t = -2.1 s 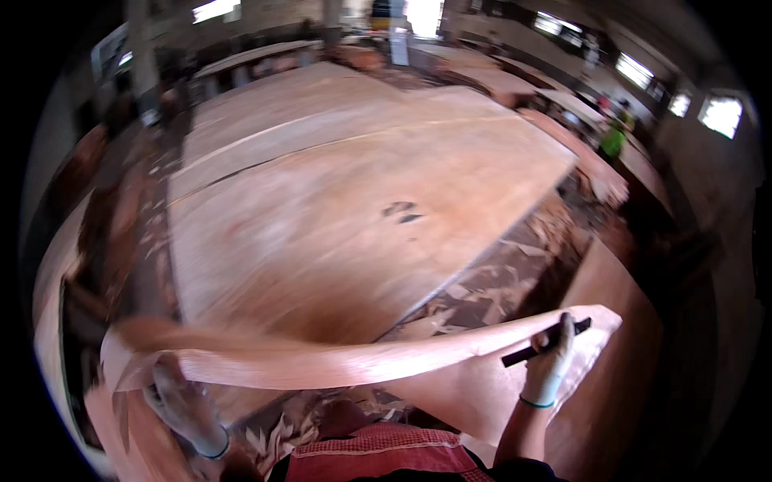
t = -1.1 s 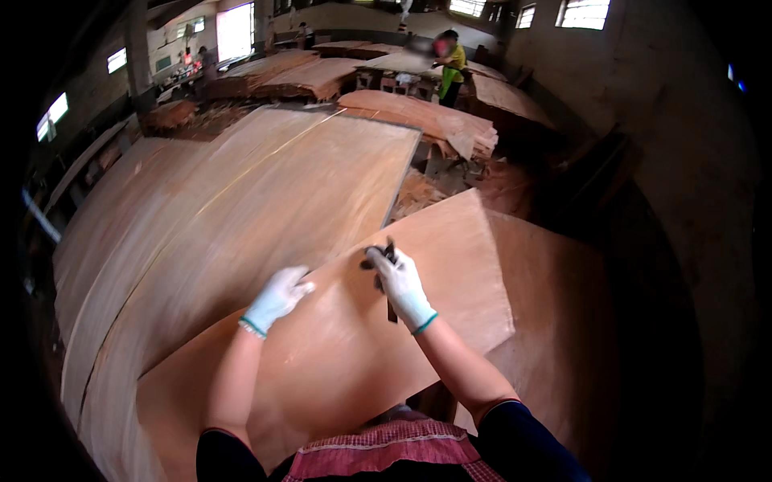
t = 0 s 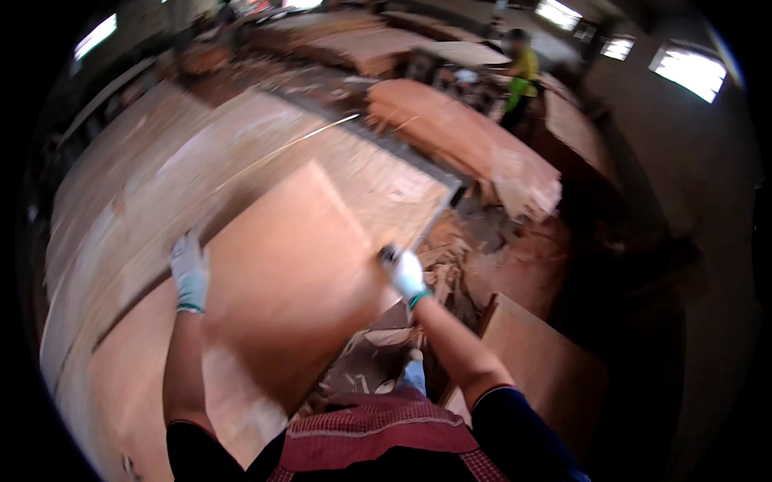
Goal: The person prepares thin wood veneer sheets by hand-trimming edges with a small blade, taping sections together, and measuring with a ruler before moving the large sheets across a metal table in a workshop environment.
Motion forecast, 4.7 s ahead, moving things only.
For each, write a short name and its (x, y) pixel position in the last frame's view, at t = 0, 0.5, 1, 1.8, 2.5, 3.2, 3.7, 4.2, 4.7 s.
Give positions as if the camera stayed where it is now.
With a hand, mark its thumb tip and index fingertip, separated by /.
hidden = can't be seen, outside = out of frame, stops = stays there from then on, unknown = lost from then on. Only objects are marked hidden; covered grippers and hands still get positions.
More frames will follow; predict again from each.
thin pink veneer sheet: (259, 295) (240, 325) (252, 329) (298, 285) (308, 288) (302, 298) stops
small black knife: (388, 257) (400, 263) (399, 212) (438, 188) (447, 177) (423, 198) (339, 220) (462, 195) (330, 208)
left hand: (208, 256)/(200, 237) (305, 306)/(282, 292) (234, 385)/(216, 404) (293, 359)/(294, 354) (318, 334)/(320, 353) (324, 234)/(311, 231) (327, 232)/(311, 227) (331, 224)/(309, 227) (342, 225)/(307, 224)
right hand: (381, 260)/(384, 257) (400, 271)/(393, 261) (395, 217)/(393, 212) (433, 192)/(434, 194) (444, 178)/(442, 178) (415, 196)/(416, 200) (349, 220)/(347, 219) (461, 198)/(453, 195) (331, 217)/(330, 217)

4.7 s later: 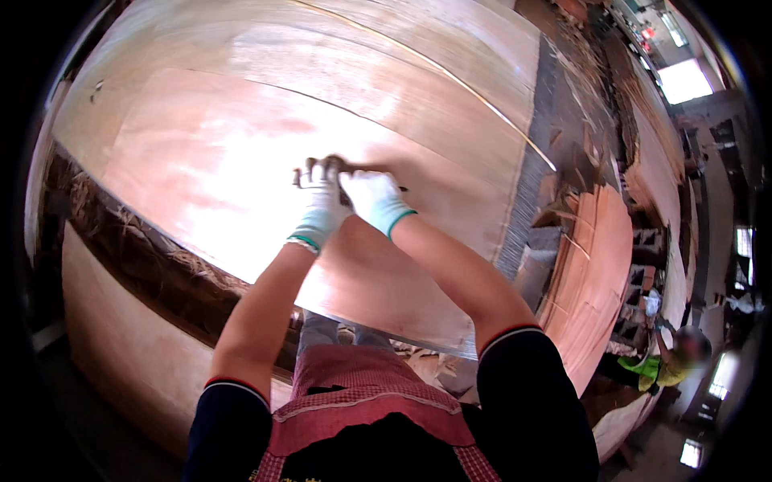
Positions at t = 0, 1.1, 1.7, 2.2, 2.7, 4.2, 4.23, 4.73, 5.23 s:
thin pink veneer sheet: (289, 181) (270, 186) (238, 95) (220, 80) stops
small black knife: (374, 181) (435, 265) (428, 267) (427, 259) (365, 438) (335, 285) (336, 277) (384, 264) (381, 321)
white paper tape strip: hidden hidden hidden hidden hidden (332, 238) (336, 230) (366, 244) (373, 305)
left hand: (356, 207)/(333, 157) (290, 105)/(287, 94) (201, 19)/(199, 11) (366, 244)/(378, 226) (348, 239)/(367, 230) (340, 198)/(339, 194) (347, 192)/(345, 186) (350, 207)/(362, 179) (364, 286)/(387, 288)
right hand: (358, 187)/(359, 186) (434, 256)/(434, 255) (429, 263)/(429, 256) (430, 260)/(435, 258) (360, 436)/(352, 428) (325, 281)/(329, 282) (325, 274)/(327, 275) (377, 267)/(387, 272) (372, 309)/(370, 309)

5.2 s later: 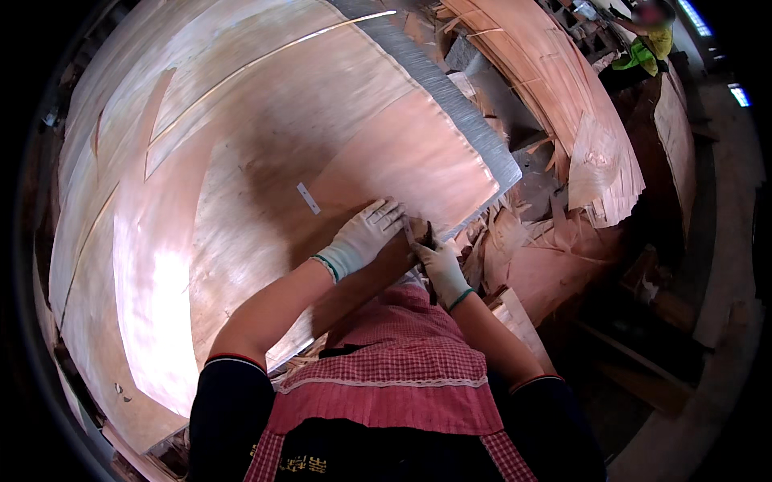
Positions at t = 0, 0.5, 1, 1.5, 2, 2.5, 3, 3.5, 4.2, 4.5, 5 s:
thin pink veneer sheet: (157, 259) (157, 259) (157, 259) (157, 259) (157, 259) (157, 259) (157, 259) (159, 293) (138, 321) (131, 331) (124, 371)
small black knife: (428, 237) (437, 229) (405, 186) (401, 142) (410, 102) (346, 142) (431, 203) (248, 313) (181, 312) (185, 342) (176, 385)
white paper tape strip: (410, 235) (428, 230) (390, 193) (377, 128) hidden hidden hidden hidden hidden hidden hidden
left hand: (388, 233)/(402, 215) (418, 250)/(424, 224) (383, 179)/(382, 180) (370, 126)/(363, 111) (403, 122)/(401, 105) (334, 161)/(331, 150) (217, 398)/(228, 397) (166, 424)/(170, 425) (131, 426)/(135, 424) (106, 424)/(110, 423) (118, 422)/(121, 424)
right hand: (413, 238)/(412, 240) (440, 237)/(445, 230) (400, 189)/(399, 181) (393, 142)/(392, 143) (417, 104)/(418, 102) (346, 148)/(337, 141) (406, 188)/(407, 190) (218, 304)/(227, 309) (159, 295)/(166, 301) (167, 327)/(173, 331) (161, 371)/(164, 373)

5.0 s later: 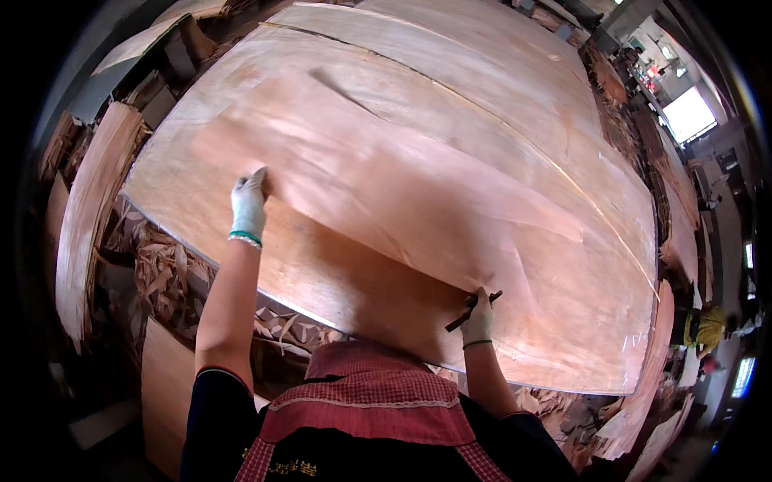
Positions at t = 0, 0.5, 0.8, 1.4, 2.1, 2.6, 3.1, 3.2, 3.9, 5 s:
thin pink veneer sheet: (386, 193) (378, 197) (345, 196) (349, 190) (348, 203) (352, 210) stops
small black knife: (473, 311) (494, 307) (457, 328) (434, 303) (406, 259) (254, 154) (329, 249) (397, 266) (270, 153) (466, 231)
left hand: (263, 167)/(261, 174) (272, 133)/(271, 133) (225, 169)/(224, 169) (222, 192)/(221, 191) (290, 181)/(284, 163) (250, 167)/(245, 149) (298, 181)/(299, 163) (295, 182)/(295, 164) stops
right hand: (482, 287)/(478, 290) (506, 282)/(500, 285) (469, 301)/(464, 302) (439, 279)/(436, 282) (400, 262)/(405, 257) (254, 164)/(260, 165) (335, 259)/(337, 250) (404, 267)/(406, 264) (260, 157)/(264, 153) (458, 238)/(466, 235)

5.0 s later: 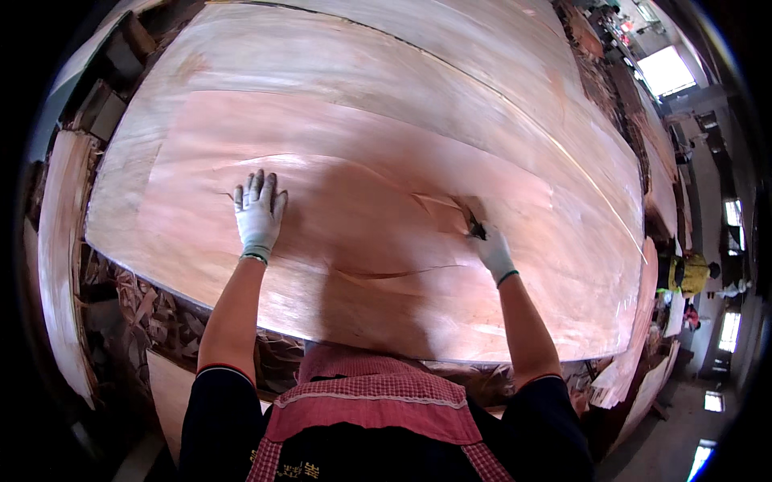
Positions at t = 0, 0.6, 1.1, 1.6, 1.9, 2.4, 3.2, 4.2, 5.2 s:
thin pink veneer sheet: (338, 193) (338, 193) (336, 151) (310, 98) (307, 109) (339, 75) (371, 76) stops
small black knife: (475, 227) (475, 211) (528, 62) (581, 12) (568, 47) (557, 14) outside (532, 249) (230, 262)
white paper tape strip: hidden hidden hidden hidden hidden outside outside (476, 228) (216, 202)
left hand: (282, 194)/(270, 174) (281, 197)/(269, 177) (282, 193)/(275, 180) (275, 199)/(271, 177) (218, 207)/(230, 172) (275, 50)/(275, 46) (489, 7)/(494, 22) (489, 254)/(499, 230) (222, 161)/(220, 153)
right hand: (468, 236)/(474, 230) (468, 225)/(468, 220) (508, 57)/(503, 54) outside (558, 5)/(550, 5) (544, 8)/(545, 9) unknown

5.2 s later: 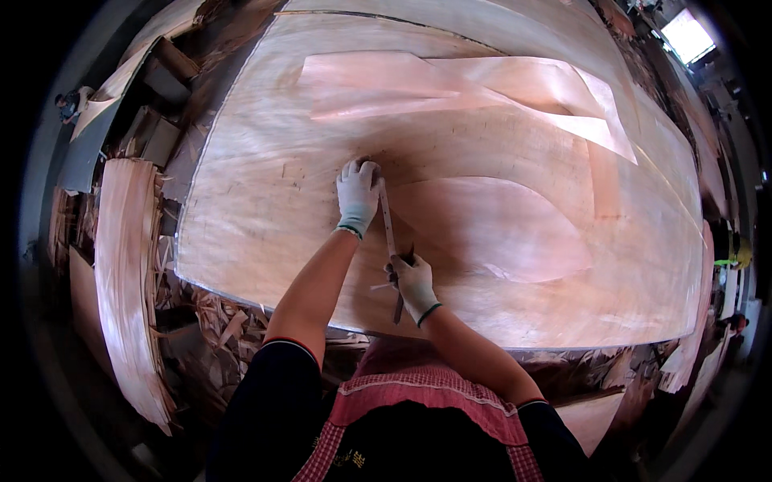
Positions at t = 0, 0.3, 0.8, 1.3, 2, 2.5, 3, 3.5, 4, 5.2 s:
small black knife: (404, 283) (440, 248) (489, 275) (544, 203) (590, 273) (572, 277) (532, 371) (509, 363) (502, 370) (554, 350)
large tan veneer sheet: (440, 181) (440, 181) (440, 181) (440, 181) (440, 181) (440, 181) (440, 181) (440, 181) (440, 181) (508, 193)
white paper tape strip: (387, 223) (418, 233) (482, 273) hidden hidden hidden hidden hidden hidden hidden
left hand: (382, 179)/(377, 170) (386, 206)/(378, 179) (468, 234)/(466, 201) (528, 214)/(542, 198) (580, 273)/(590, 264) (569, 276)/(587, 271) (361, 280)/(357, 251) (376, 323)/(381, 298) (455, 267)/(454, 231) (362, 209)/(363, 201)
right hand: (394, 255)/(392, 259) (435, 251)/(440, 246) (483, 271)/(488, 276) (541, 206)/(543, 208) (587, 271)/(588, 275) (564, 277)/(568, 274) (539, 355)/(534, 356) (517, 345)/(513, 346) (524, 351)/(519, 348) (570, 331)/(565, 316)

